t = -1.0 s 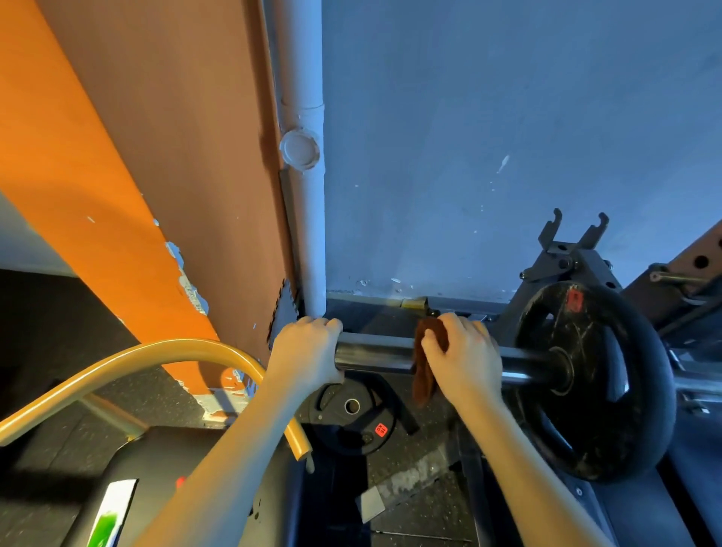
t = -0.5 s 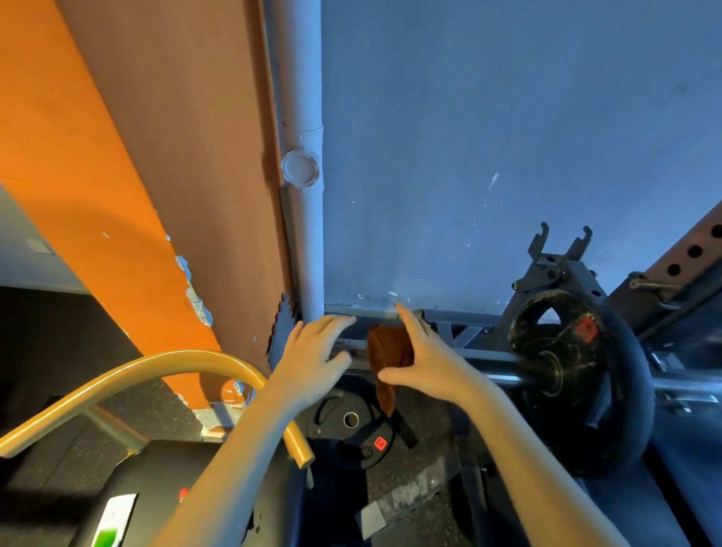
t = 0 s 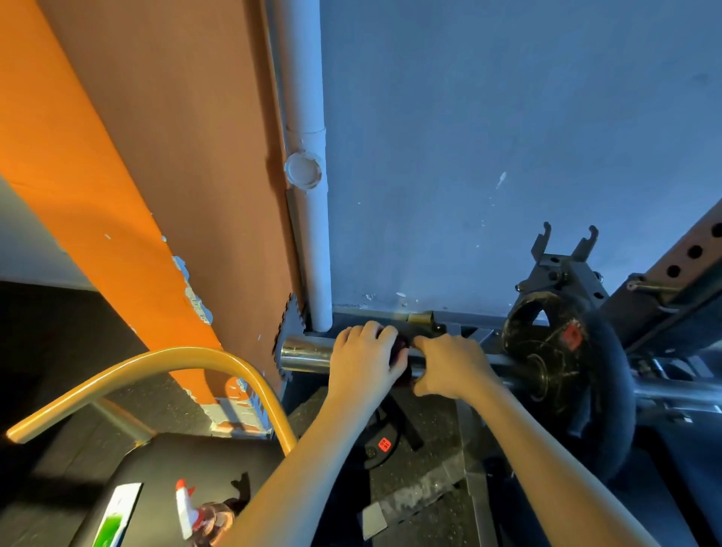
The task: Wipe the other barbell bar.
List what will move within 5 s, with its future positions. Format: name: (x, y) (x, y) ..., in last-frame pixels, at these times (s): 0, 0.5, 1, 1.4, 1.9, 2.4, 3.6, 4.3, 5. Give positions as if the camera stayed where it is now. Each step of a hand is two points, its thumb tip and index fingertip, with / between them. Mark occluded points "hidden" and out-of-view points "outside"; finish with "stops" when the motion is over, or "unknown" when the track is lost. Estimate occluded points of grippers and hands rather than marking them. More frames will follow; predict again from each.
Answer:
brown cleaning cloth: (398, 352) (391, 355) (375, 350) (346, 345) (342, 348) (346, 350) (335, 353) (324, 353) (466, 370)
steel barbell with black weight plate: (505, 372) (505, 376) (509, 374) (504, 374) (505, 371) (502, 374) (504, 373) (447, 374) (447, 374)
left hand: (404, 352)/(392, 343) (395, 342)/(385, 341) (387, 331)/(365, 334) (348, 334)/(337, 335) (339, 332)/(329, 340) (352, 331)/(339, 332) (331, 326)/(324, 330) (291, 326)/(297, 313) (311, 354)/(321, 339)
right hand: (410, 379)/(414, 348) (424, 390)/(429, 359) (402, 373)/(406, 343) (424, 373)/(423, 351) (412, 381)/(418, 355) (424, 394)/(430, 362) (391, 379)/(412, 345) (323, 362)/(325, 329) (469, 372)/(476, 346)

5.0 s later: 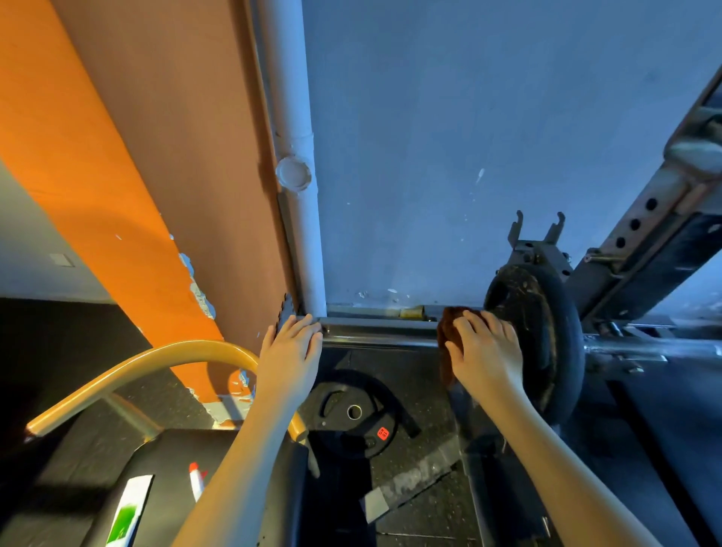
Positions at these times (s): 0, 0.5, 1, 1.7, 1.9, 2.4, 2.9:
brown cleaning cloth: (449, 336) (473, 328) (358, 321) (248, 388) (253, 464) outside outside
left hand: (312, 328)/(321, 317) (312, 333)/(310, 315) (277, 348)/(266, 328) (165, 435)/(172, 420) (107, 514)/(114, 493) outside outside
right hand: (451, 337)/(457, 316) (477, 376)/(481, 335) (366, 362)/(359, 317) (254, 381)/(243, 367) (248, 447)/(236, 432) outside/(168, 544) outside/(85, 535)

